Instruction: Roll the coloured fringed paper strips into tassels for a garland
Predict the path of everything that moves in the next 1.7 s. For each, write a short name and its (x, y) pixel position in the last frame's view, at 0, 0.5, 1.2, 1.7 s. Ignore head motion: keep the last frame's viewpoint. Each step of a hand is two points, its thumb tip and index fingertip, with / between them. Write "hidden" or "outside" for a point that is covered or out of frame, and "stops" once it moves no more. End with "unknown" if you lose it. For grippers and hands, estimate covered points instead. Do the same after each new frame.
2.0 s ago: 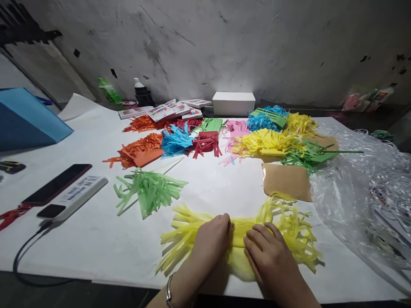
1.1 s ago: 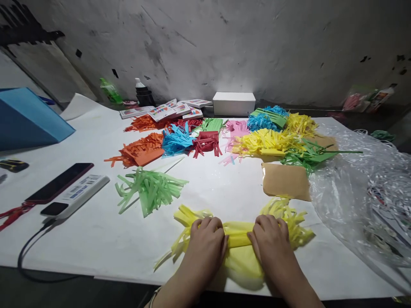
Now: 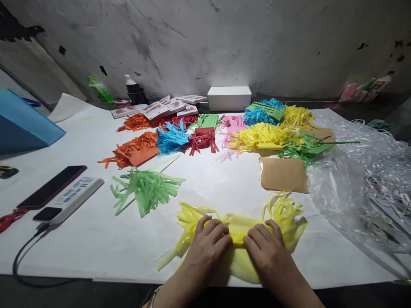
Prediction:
left hand: (228, 237)/(232, 244) (227, 232)/(230, 235) (231, 235)/(232, 243) (231, 236)/(233, 242)
right hand: (253, 242)/(245, 248) (256, 232)/(250, 238) (247, 239)/(245, 249) (256, 236)/(252, 246)

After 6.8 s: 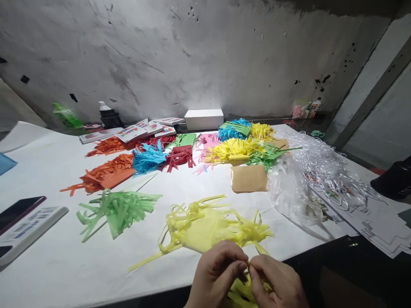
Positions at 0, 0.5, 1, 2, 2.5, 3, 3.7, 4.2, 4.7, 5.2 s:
yellow fringed paper strip: (244, 287) (235, 292) (209, 294) (108, 224) stops
yellow fringed paper strip: (211, 229) (211, 229) (211, 229) (208, 253) (209, 246) (207, 245) (211, 253) (210, 254) (212, 264) (213, 269)
left hand: (246, 260)/(247, 267) (237, 270)/(238, 273) (200, 282)/(196, 288) (192, 253)/(195, 230) (196, 249)/(197, 261) (195, 242)/(194, 249) (204, 259)/(207, 257) (192, 255)/(198, 262) (208, 276)/(206, 276) (199, 264)/(200, 274)
right hand: (254, 267)/(249, 280) (241, 275)/(241, 287) unknown

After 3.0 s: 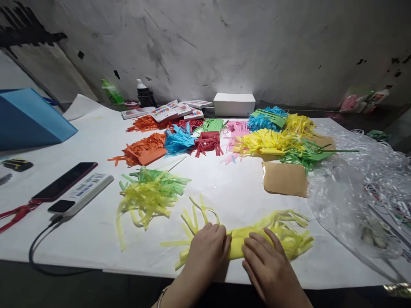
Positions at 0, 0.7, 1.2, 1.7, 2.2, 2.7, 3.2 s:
yellow fringed paper strip: (238, 242) (243, 254) (241, 253) (244, 265) (245, 271) (247, 276) (248, 278)
left hand: (223, 233)/(222, 241) (235, 257)/(238, 256) (223, 250)/(228, 258) (239, 277)/(237, 276) (229, 261)/(231, 272) (240, 278)/(240, 286) (236, 272)/(237, 285)
right hand: (251, 253)/(242, 247) (255, 257)/(245, 258) (259, 251)/(256, 259) (255, 280)/(251, 274) (265, 267)/(260, 276) (265, 283)/(255, 282) (264, 284)/(256, 286)

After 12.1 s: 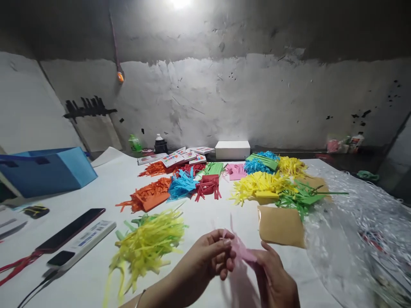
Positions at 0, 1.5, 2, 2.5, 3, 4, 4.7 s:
left hand: (230, 237)/(228, 235) (233, 307)/(244, 290) outside/(244, 299) outside/(242, 304) outside/(238, 301) (233, 296)/(241, 302) unknown

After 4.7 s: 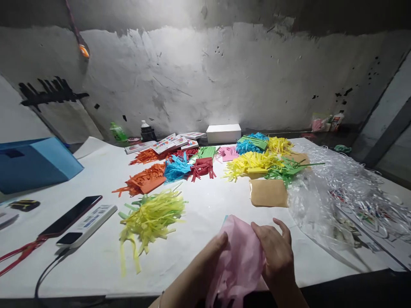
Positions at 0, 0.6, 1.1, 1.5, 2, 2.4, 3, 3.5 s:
pink fringed paper strip: (240, 255) (251, 228) (235, 246) (236, 239) (234, 233) (236, 241) stops
right hand: (262, 238)/(251, 227) (286, 240)/(266, 223) (255, 259)/(242, 248) (253, 251)/(247, 250) (248, 235)/(242, 226) (245, 238)/(242, 233) (248, 231)/(246, 234) (247, 244)/(240, 251)

